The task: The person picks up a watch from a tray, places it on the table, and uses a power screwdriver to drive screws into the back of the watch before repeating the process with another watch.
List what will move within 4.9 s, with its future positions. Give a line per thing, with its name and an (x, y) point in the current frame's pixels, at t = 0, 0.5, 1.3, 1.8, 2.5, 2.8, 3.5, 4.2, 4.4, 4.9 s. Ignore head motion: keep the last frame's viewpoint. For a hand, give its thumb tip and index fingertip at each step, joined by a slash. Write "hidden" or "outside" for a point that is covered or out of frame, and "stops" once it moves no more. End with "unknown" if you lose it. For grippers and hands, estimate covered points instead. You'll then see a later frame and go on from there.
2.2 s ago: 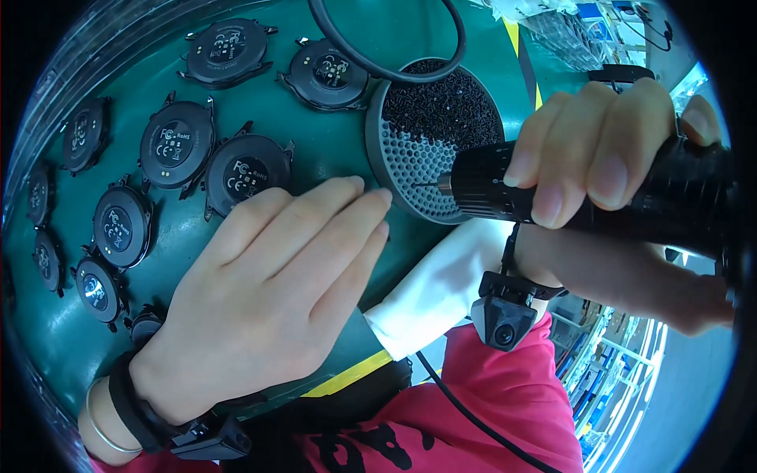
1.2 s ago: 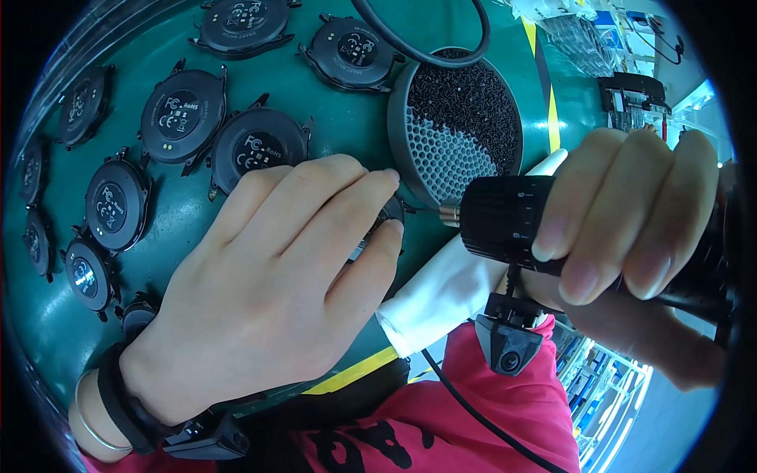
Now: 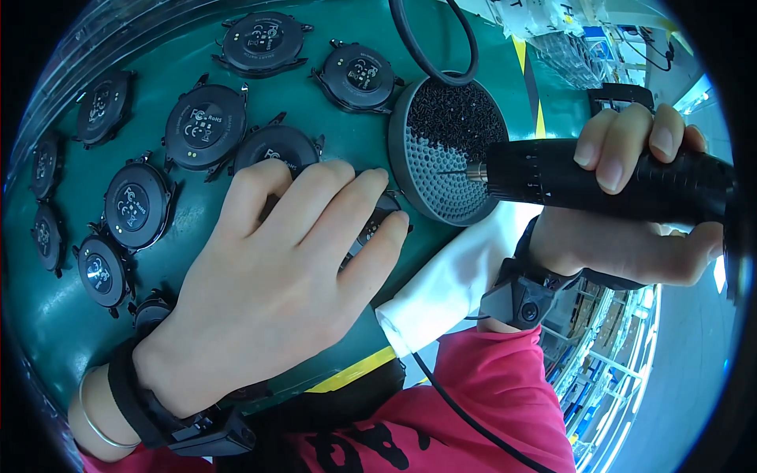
black power screwdriver: (603, 180) (599, 185) (595, 239) (593, 242) (591, 260) (574, 270) (616, 199) (602, 199) (599, 200) (592, 240)
round black watch case: (373, 219) (376, 218) (379, 215) (381, 213) (381, 215) (379, 215) (370, 324) stops
round black watch case: (276, 158) (276, 158) (276, 158) (276, 158) (276, 158) (276, 158) (291, 154) (376, 214) (372, 232) (387, 228)
left hand: (332, 269)/(379, 226) (330, 258)/(381, 219) (339, 268)/(383, 218) (343, 265)/(384, 218) (341, 267)/(383, 221) (343, 269)/(382, 219) (309, 222)/(332, 171) (341, 279)/(375, 242) (352, 289)/(374, 258) (364, 275)/(380, 251)
right hand: (708, 349)/(715, 172) (698, 360)/(709, 172) (664, 416)/(709, 243) (650, 420)/(694, 258) (645, 432)/(688, 259) (639, 422)/(670, 254) (694, 321)/(690, 163) (673, 345)/(680, 172) (672, 357)/(686, 183) (680, 389)/(711, 220)

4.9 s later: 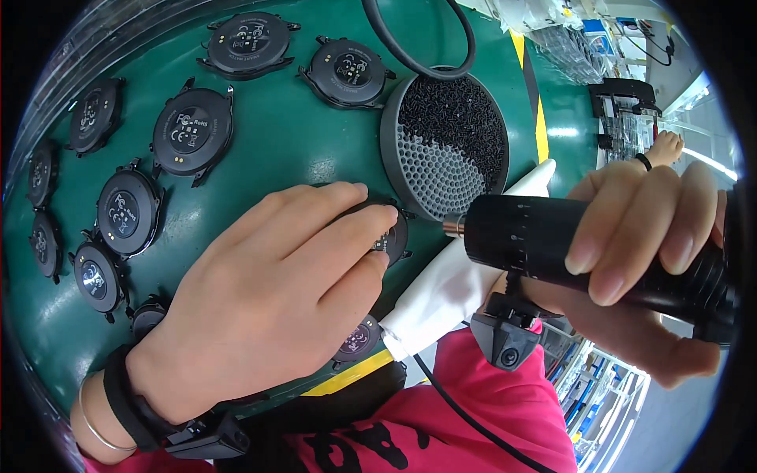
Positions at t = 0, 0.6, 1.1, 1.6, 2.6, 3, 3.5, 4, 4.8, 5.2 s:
black power screwdriver: (597, 251) (575, 263) (602, 222) (625, 199) (615, 179) (628, 222) (601, 265) (628, 201) (621, 191) (617, 192)
round black watch case: (376, 234) (379, 232) (378, 232) (366, 229) (366, 225) (372, 219) stops
left hand: (351, 285)/(367, 259) (347, 285)/(367, 258) (347, 282)/(368, 257) (336, 287)/(369, 244) (323, 284)/(368, 236) (331, 284)/(374, 230) (331, 285)/(371, 235) (335, 288)/(372, 222) (337, 261)/(381, 225) (338, 260)/(381, 227)
right hand: (681, 414)/(727, 233) outside/(724, 289) unknown

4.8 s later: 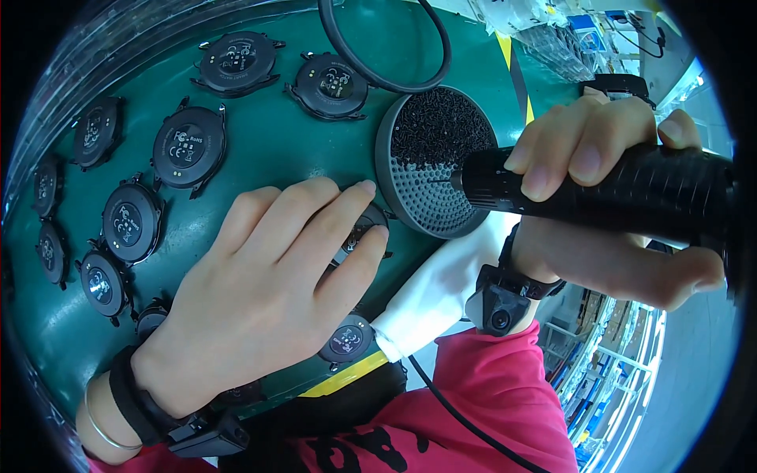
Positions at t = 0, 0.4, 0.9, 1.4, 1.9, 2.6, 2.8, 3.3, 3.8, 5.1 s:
black power screwdriver: (597, 187) (594, 189) (588, 231) (569, 247) (559, 260) (642, 174) (644, 170) (631, 179) (619, 234) (631, 174)
round black watch case: (357, 233) (358, 233) (360, 232) (363, 234) (360, 233) (340, 241) (336, 242) (341, 239) (349, 233) (374, 318)
left hand: (323, 270)/(364, 234) (324, 269)/(364, 235) (325, 268)/(364, 235) (324, 274)/(365, 237) (321, 277)/(368, 233) (323, 292)/(359, 233) (318, 292)/(355, 233) (318, 286)/(359, 227) (327, 283)/(359, 223) (358, 346)/(370, 314)
right hand: (691, 358)/(690, 110) (683, 360)/(679, 129) (664, 414)/(701, 198) (643, 427)/(688, 198) (678, 388)/(696, 139) (695, 321)/(671, 104) (700, 312)/(657, 94) (679, 303)/(659, 117) (686, 355)/(696, 182) (704, 262)/(670, 120)

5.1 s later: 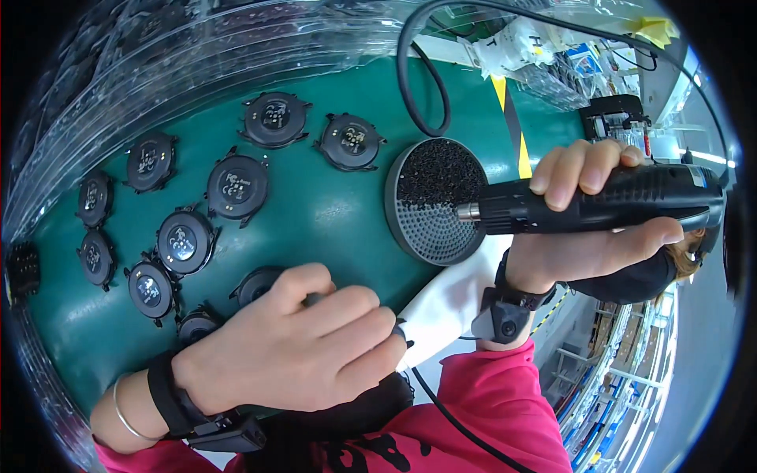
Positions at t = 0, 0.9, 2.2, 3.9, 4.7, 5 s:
black power screwdriver: (597, 201) (580, 211) (536, 272) (551, 271) (541, 263) (569, 217)
round black watch case: (381, 331) (368, 347) stops
round black watch case: (237, 187) (363, 265) (365, 265) (365, 263) stops
left hand: (367, 354)/(377, 326) (345, 296)/(358, 264) (347, 301)/(373, 267) (341, 314)/(372, 268) (344, 315)/(374, 263) (340, 313)/(371, 260)
right hand: (677, 269)/(632, 146) (656, 316)/(608, 150) (612, 423)/(600, 210) (619, 413)/(615, 230) (623, 393)/(598, 220) (666, 305)/(616, 163)

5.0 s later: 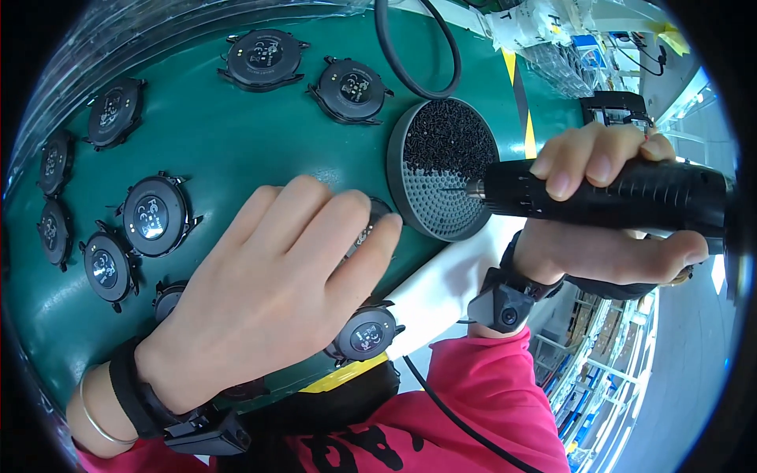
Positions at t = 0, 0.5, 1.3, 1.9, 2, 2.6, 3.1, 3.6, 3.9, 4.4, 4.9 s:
black power screwdriver: (603, 195) (600, 199) (598, 202) (589, 244) (587, 245) (579, 243) (565, 276) (583, 269) (576, 270) (607, 183) (599, 181)
left hand: (332, 291)/(374, 228) (324, 269)/(369, 233) (332, 270)/(370, 232) unknown
right hand: (688, 298)/(660, 145) (677, 317)/(653, 150) (679, 317)/(649, 152) (654, 400)/(672, 198) (647, 401)/(669, 195) (639, 419)/(670, 214) (627, 434)/(674, 212) (621, 440)/(681, 210) (624, 446)/(684, 210) (680, 292)/(657, 140) (672, 297)/(645, 135)

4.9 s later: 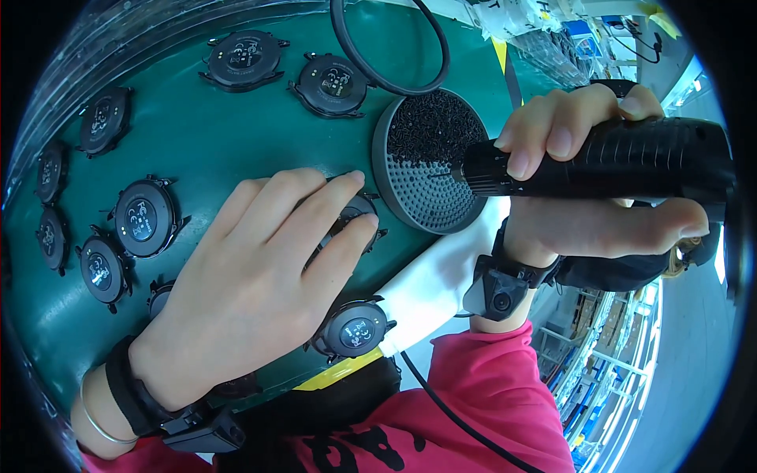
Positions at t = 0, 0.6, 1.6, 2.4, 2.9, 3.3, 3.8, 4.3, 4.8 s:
black power screwdriver: (594, 163) (598, 175) (557, 289) (566, 260) (610, 187) (610, 186) (597, 233) (577, 250) (596, 201)
round black watch case: (348, 222) (347, 219) (347, 219) (344, 218) (296, 158) stops
round black watch case: hidden hidden hidden hidden (244, 286) (313, 264) (350, 235) (352, 235) (328, 233)
left hand: (314, 275)/(356, 224) (311, 268)/(359, 212) (322, 273)/(358, 217) (312, 269)/(351, 211) (248, 313)/(277, 249) (294, 304)/(328, 271) (325, 279)/(360, 238) (328, 283)/(359, 238) (322, 295)/(354, 237)
right hand: (676, 284)/(638, 110) (683, 306)/(653, 119) outside/(699, 236) (624, 415)/(643, 215) (665, 322)/(659, 135) (660, 326)/(653, 130) (669, 394)/(686, 180) (621, 456)/(683, 176) (686, 328)/(670, 142)

